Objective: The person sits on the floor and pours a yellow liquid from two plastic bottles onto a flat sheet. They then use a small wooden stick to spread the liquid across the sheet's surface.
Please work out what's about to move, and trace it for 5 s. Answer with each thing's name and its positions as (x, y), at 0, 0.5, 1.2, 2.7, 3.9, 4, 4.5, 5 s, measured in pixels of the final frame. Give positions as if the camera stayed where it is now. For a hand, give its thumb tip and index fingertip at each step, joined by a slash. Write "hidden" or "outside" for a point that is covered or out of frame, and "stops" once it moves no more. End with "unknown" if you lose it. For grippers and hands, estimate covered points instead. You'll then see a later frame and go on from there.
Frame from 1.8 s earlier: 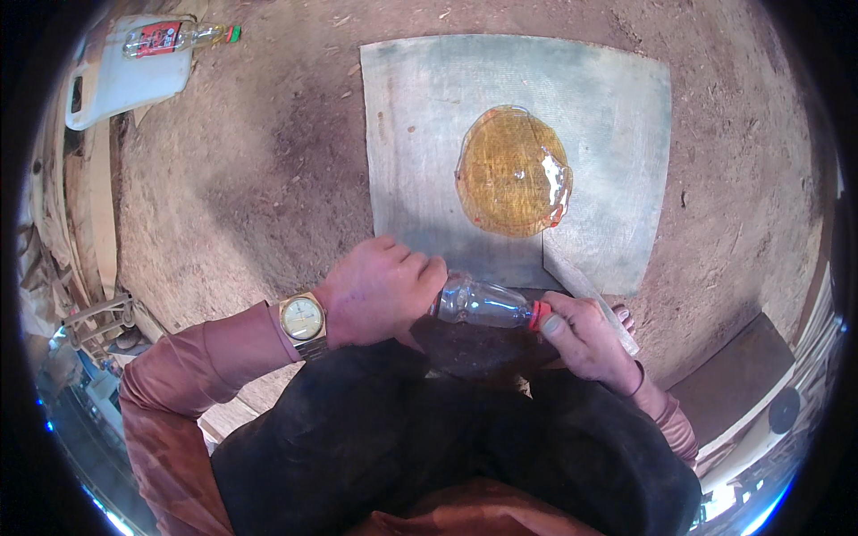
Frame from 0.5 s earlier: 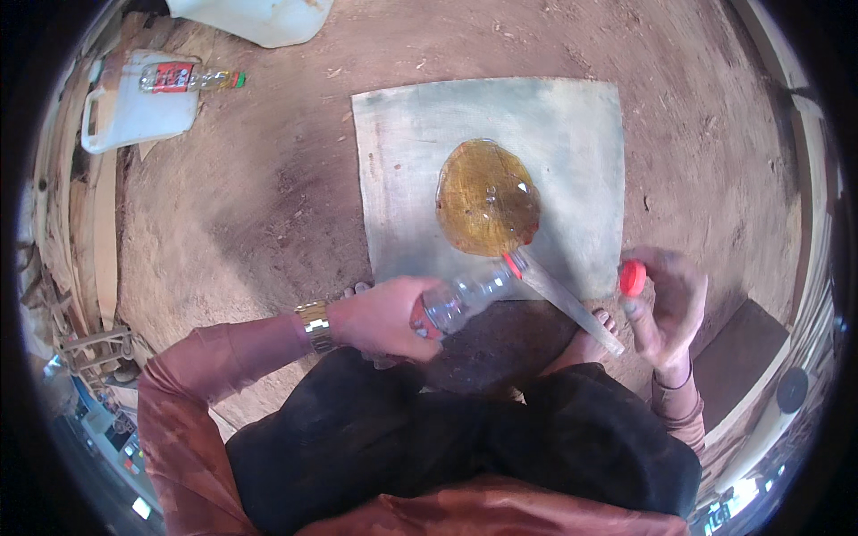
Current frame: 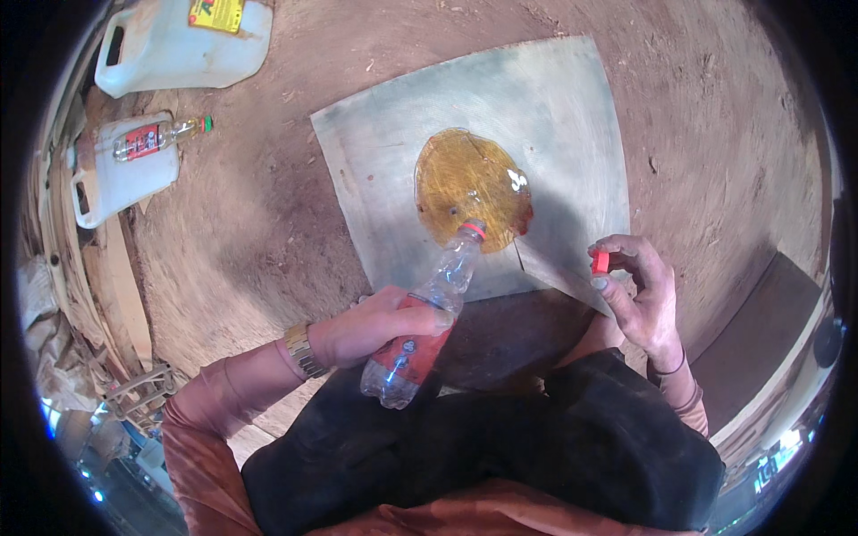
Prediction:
red bottle cap: (601, 263) (590, 256) (580, 252) (586, 213) (561, 239) (563, 238) (565, 233) (558, 235)
left hand: (444, 320)/(445, 329) (437, 312)/(443, 325) (442, 335)/(442, 334) (438, 347)/(436, 328) (436, 319)/(442, 332) (437, 322)/(443, 338) (443, 326)/(445, 340) (444, 357)/(446, 344)
right hand: (593, 278)/(603, 247) (585, 271)/(591, 240) (577, 270)/(584, 236) (578, 243)/(586, 209) (557, 262)/(568, 222) (559, 261)/(568, 222) (565, 255)/(572, 218) (559, 260)/(563, 222)

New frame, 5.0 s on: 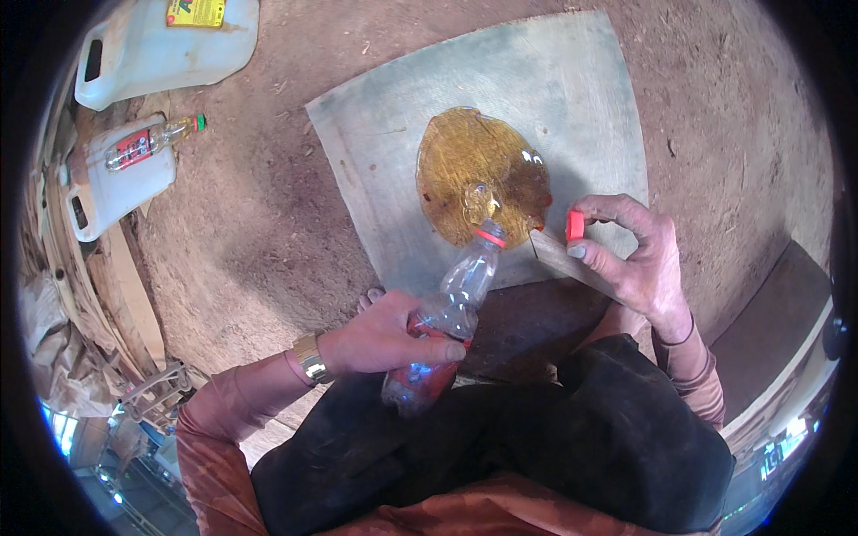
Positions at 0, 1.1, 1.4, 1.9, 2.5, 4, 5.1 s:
clear plastic bottle with red label and red neck ring: (444, 319) (453, 286) (459, 233) (457, 169) (445, 158) (298, 10) (298, 10)
red bottle cap: (575, 225) (578, 291) (571, 268) (589, 198) (584, 184) hidden hidden
flat wooden stick: (581, 269) (581, 269) (581, 269) (581, 269) (581, 269) (558, 201) hidden
left hand: (457, 356)/(458, 340) (444, 333)/(450, 277) (424, 293)/(428, 236) (398, 213)/(385, 142) (394, 183)/(396, 122) (379, 252)/(372, 233) unknown
right hand: (576, 252)/(580, 211) (576, 363)/(574, 328) (548, 349)/(561, 278) (580, 236)/(600, 170) (567, 219)/(586, 173) (601, 248)/(587, 215) unknown

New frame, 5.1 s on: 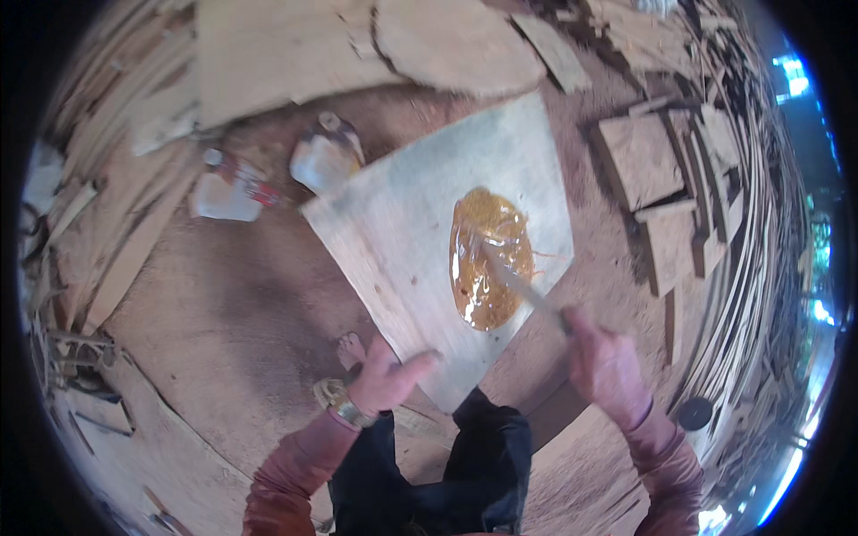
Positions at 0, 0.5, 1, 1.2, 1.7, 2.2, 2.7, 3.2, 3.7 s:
flat gray square sheet: (453, 248) (95, 160) hidden hidden hidden outside outside hidden hidden
left hand: (431, 361)/(429, 322) (136, 484)/(108, 411) unknown

